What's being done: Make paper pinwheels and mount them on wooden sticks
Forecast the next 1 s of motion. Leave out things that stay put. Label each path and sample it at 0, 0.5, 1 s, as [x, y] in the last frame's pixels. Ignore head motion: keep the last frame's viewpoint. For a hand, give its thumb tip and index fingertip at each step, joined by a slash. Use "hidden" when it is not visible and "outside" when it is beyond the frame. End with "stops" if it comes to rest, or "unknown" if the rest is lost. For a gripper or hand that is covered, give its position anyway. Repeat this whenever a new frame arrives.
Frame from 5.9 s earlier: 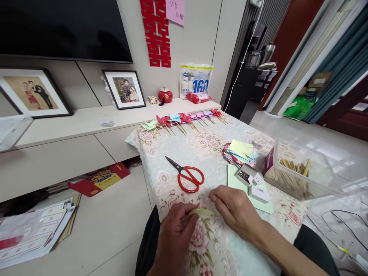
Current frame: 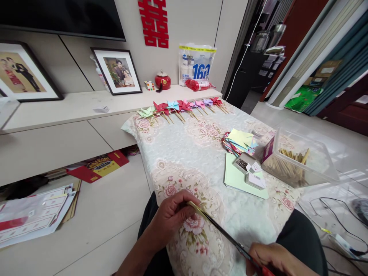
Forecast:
pale yellow paper square with slits: [195, 207] [196, 207] [206, 201]
left hand: [197, 206]/[199, 207] [198, 207]/[201, 210] [201, 201]/[201, 199]

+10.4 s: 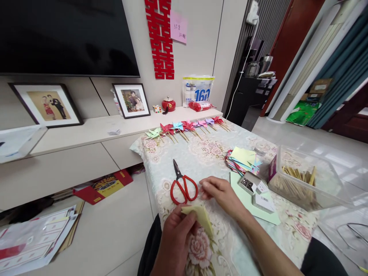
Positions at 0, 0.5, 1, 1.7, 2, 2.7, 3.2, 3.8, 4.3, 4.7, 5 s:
pale yellow paper square with slits: [200, 217] [218, 189] [222, 189] [220, 189] [220, 190] [228, 188] [225, 190] [226, 200] stops
left hand: [200, 211]/[194, 215] [218, 186]/[214, 179] [220, 188]/[218, 177] [215, 184]/[215, 178] [216, 186]/[215, 179] [215, 183]/[219, 184] [211, 181]/[217, 187] [215, 185]/[218, 194] [216, 186]/[218, 194] [218, 186]/[218, 193] [217, 186]/[218, 191]
right hand: [202, 183]/[198, 189] [221, 183]/[218, 180] [225, 184]/[220, 182] [226, 187]/[218, 181] [226, 184]/[218, 182] [229, 180]/[227, 188] [228, 181]/[226, 190] [224, 187]/[225, 197] stops

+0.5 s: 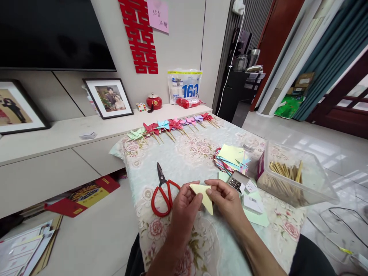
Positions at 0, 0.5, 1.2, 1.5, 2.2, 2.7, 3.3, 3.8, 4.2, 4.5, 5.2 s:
pale yellow paper square with slits: [203, 195] [207, 196] [205, 196] [205, 197] [214, 193] [210, 197] [212, 209] stops
left hand: [203, 192]/[200, 183] [205, 195]/[203, 182] [199, 191]/[200, 183] [200, 193]/[200, 184] [198, 190]/[204, 190] [195, 188]/[202, 194] [199, 193]/[202, 202] [200, 194]/[203, 202] [201, 193]/[203, 201] [201, 194]/[203, 198] [207, 199]/[203, 191]
right hand: [206, 189]/[205, 185] [210, 189]/[206, 187] [210, 194]/[203, 186] [211, 191]/[203, 187] [216, 184]/[214, 193] [214, 186]/[213, 195] [210, 193]/[211, 203] [210, 194]/[211, 203] [210, 194]/[212, 203] [209, 194]/[212, 203] [210, 194]/[207, 200]

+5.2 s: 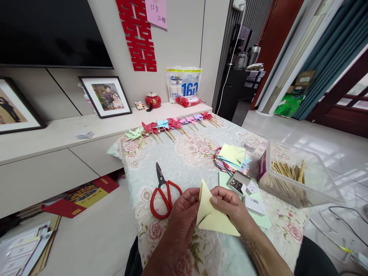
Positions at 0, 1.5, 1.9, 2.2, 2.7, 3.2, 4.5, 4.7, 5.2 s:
pale yellow paper square with slits: [212, 212] [198, 201] [202, 192] [205, 188] [204, 191] [203, 192] [199, 186] [198, 185] [202, 188]
left hand: [208, 201]/[204, 193] [201, 197]/[198, 190] [193, 189]/[197, 189] [206, 202]/[203, 189] [198, 192]/[201, 185] [203, 189]/[202, 182] [205, 186]/[200, 176] [204, 185]/[199, 178] [207, 188]/[204, 181]
right hand: [211, 196]/[208, 202] [208, 201]/[204, 187] [211, 194]/[210, 184] [215, 191]/[215, 181] [214, 192]/[215, 181] [212, 193]/[216, 173] [211, 194]/[217, 170] [211, 194]/[216, 171] [213, 193]/[215, 175]

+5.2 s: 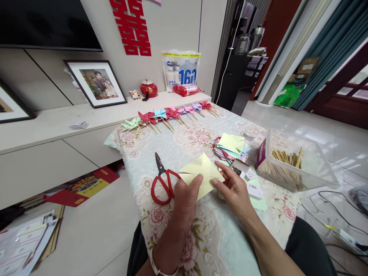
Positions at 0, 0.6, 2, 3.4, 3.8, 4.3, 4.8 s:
left hand: [206, 175]/[203, 169] [207, 176]/[204, 168] [204, 178]/[202, 172] [206, 178]/[201, 172] [207, 179]/[202, 173] [208, 182]/[209, 177] [209, 184]/[211, 181]
right hand: [213, 179]/[214, 163] [212, 180]/[211, 167] [215, 185]/[207, 186] [214, 186]/[210, 188] [215, 186]/[212, 189] stops

